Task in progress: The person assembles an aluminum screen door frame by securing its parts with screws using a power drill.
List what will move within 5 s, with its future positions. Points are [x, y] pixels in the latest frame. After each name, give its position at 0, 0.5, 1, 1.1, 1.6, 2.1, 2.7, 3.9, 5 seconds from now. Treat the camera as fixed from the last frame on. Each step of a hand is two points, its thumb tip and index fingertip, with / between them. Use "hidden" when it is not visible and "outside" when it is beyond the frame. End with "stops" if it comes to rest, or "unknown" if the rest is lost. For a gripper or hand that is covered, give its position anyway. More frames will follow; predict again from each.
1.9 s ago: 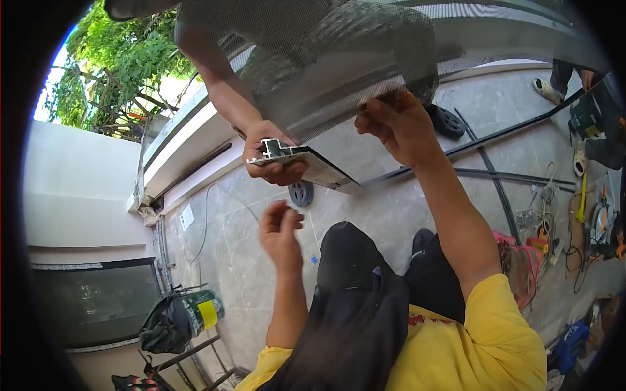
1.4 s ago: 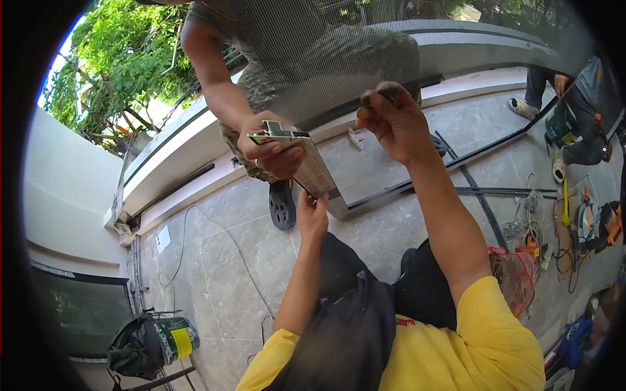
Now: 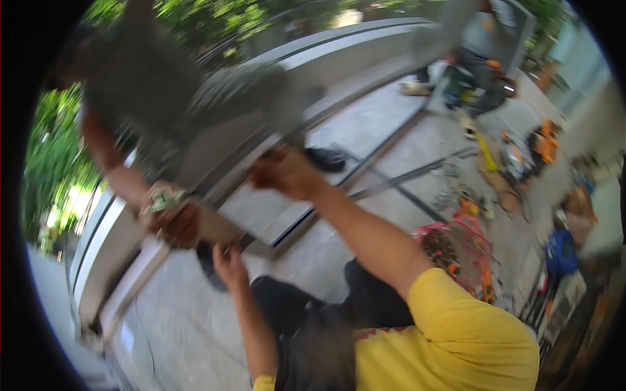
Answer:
dark mesh screen sheet: [284, 78] [268, 118] [285, 131] [282, 135] [273, 127] [278, 120] [294, 93] [297, 139] [291, 175]
left hand: [233, 245]/[228, 237] [237, 235]/[228, 230] [232, 235]/[230, 221] [231, 237]/[230, 220] [232, 235]/[229, 219] [227, 236]/[228, 231] [231, 235]/[225, 222] [235, 231]/[231, 216] [239, 232]/[234, 224]
right hand: [260, 179]/[252, 169] [264, 185]/[265, 186] [269, 193]/[269, 193] [268, 192]/[269, 191] [269, 189]/[269, 187] [268, 198]/[267, 196] [264, 191]/[262, 188] [283, 207]/[280, 205] [293, 223]/[292, 225]

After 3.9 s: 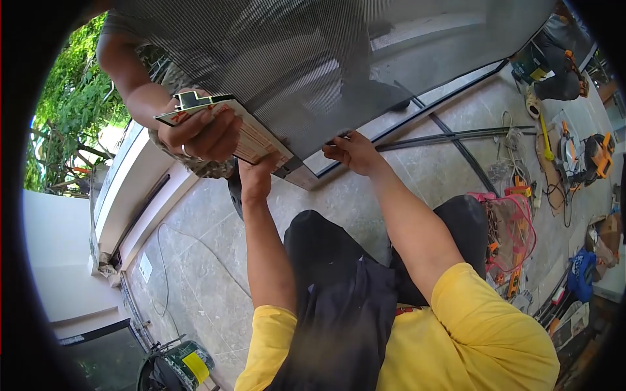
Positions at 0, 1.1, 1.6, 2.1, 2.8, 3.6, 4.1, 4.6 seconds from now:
dark mesh screen sheet: [362, 64] [345, 105] [343, 107] [334, 107] [331, 97] [332, 96] [342, 86] [355, 82]
partly assembled aluminum door frame: [254, 142] [241, 146] [240, 149] [240, 157] [249, 172] [228, 184] [252, 175] [254, 174]
left hand: [275, 155]/[273, 139] [279, 158]/[275, 148] [278, 158]/[273, 148] [272, 158]/[266, 147] [286, 132]/[304, 137] [346, 140]/[351, 145] [350, 140]/[356, 143] [355, 140]/[357, 145]
right hand: [335, 136]/[331, 134] [339, 158]/[338, 159] [346, 159]/[347, 163] [349, 152]/[354, 155] [352, 153]/[361, 151] [352, 151]/[365, 149] [349, 151]/[365, 149] [362, 142]/[382, 138]

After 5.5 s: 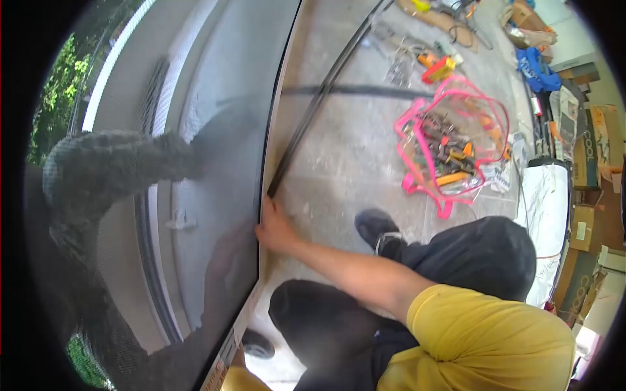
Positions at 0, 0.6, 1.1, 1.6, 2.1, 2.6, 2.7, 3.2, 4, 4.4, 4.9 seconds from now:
dark mesh screen sheet: [186, 161] [185, 116] [179, 117] [186, 86] [208, 68] [209, 56] [212, 52] [208, 67] [207, 67] [196, 75] [193, 86]
partly assembled aluminum door frame: [227, 352] [216, 359] [200, 358] [203, 365] [207, 346] [210, 361] [211, 357] [209, 360] [206, 347] [208, 360] [207, 364]
left hand: [243, 239]/[246, 221] [221, 296]/[221, 280] [218, 349]/[200, 341] [215, 357]/[193, 352] [187, 344]/[164, 356] [184, 356]/[157, 364] [185, 353]/[158, 362] [181, 358]/[157, 364] [175, 350]/[153, 359] [178, 359]/[153, 367] [179, 363]/[155, 370]
right hand: [261, 224]/[268, 192] [251, 186]/[270, 156] [269, 244]/[280, 226] [284, 206]/[253, 185] [329, 235]/[323, 220] [355, 239]/[345, 212] [350, 229]/[343, 202] [325, 252]/[341, 234] unknown

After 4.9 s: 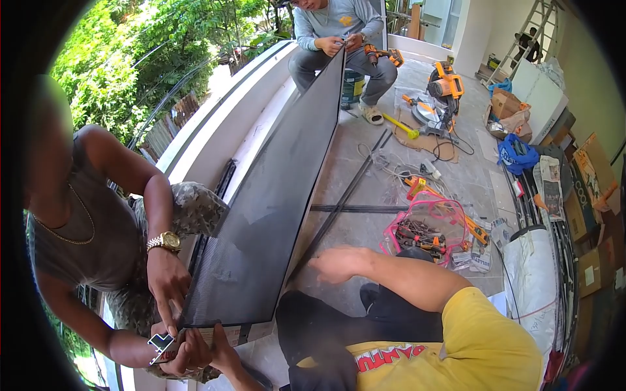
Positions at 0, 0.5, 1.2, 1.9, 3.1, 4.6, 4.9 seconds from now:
dark mesh screen sheet: [276, 195] [246, 231] [249, 234] [273, 188] [275, 193] [278, 189] [278, 187]
partly assembled aluminum door frame: [231, 334] [209, 330] [212, 330] [234, 331] stops
left hand: [211, 327]/[189, 325] [218, 323]/[211, 323] [220, 322]/[211, 321] [218, 324]/[192, 322] stops

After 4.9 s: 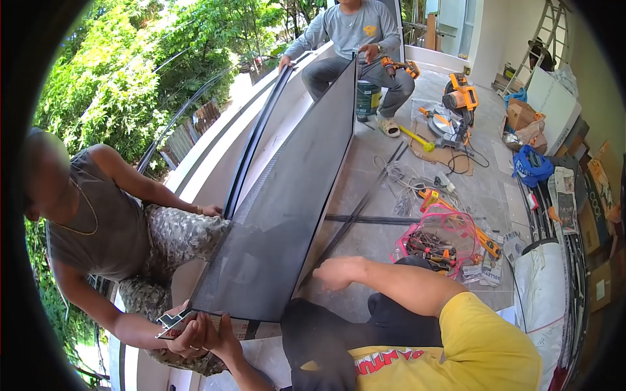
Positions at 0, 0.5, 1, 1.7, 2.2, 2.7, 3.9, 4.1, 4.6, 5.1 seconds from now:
dark mesh screen sheet: [291, 195] [285, 192] [279, 184] [287, 190] [296, 192] [291, 192] [291, 189] [290, 190] [292, 201] [286, 221]
left hand: [222, 320]/[198, 312] [222, 318]/[196, 310] [226, 317]/[214, 313] [224, 316]/[207, 309] [213, 313]/[201, 306] [223, 323]/[203, 307] [217, 323]/[205, 305] [227, 321]/[209, 306] [226, 320]/[212, 305] [233, 321]/[217, 300]
right hand: [327, 288]/[326, 278] [328, 287]/[326, 277] [326, 287]/[326, 277] [326, 284]/[325, 276] [315, 273]/[311, 262] [299, 250]/[293, 234] [311, 258]/[305, 245] [311, 258]/[305, 246] [313, 254]/[306, 240] [312, 239]/[303, 223]

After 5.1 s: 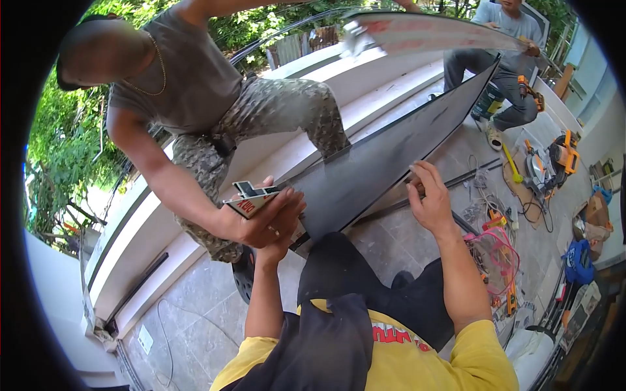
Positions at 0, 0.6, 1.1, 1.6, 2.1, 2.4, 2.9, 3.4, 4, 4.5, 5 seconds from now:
dark mesh screen sheet: [401, 156] [392, 160] [389, 156] [390, 158] [388, 158] [388, 159] [384, 157] [383, 158] [382, 156] [362, 167] [359, 177]
long aluminum rail with printed film: [445, 34] [445, 34] [445, 34] [445, 34] [445, 34] [445, 34] [445, 34] [445, 34] [445, 34] [445, 34] [374, 106]
left hand: [290, 221]/[288, 193] [295, 223]/[296, 197] [286, 216]/[291, 194] [294, 222]/[294, 197] [292, 220]/[293, 197] [291, 220]/[292, 196] [293, 219]/[295, 196] [293, 221]/[297, 200] [299, 221]/[300, 198] [294, 217]/[292, 195] [281, 202]/[292, 189]
right hand: [412, 186]/[413, 167] [421, 180]/[424, 161] [407, 187]/[407, 169] [405, 191]/[405, 171] [405, 191]/[404, 171] [404, 192]/[402, 173] [402, 192]/[400, 173] [403, 193]/[401, 174] [403, 194]/[402, 175] [345, 172]/[349, 124] [301, 150]/[290, 135]

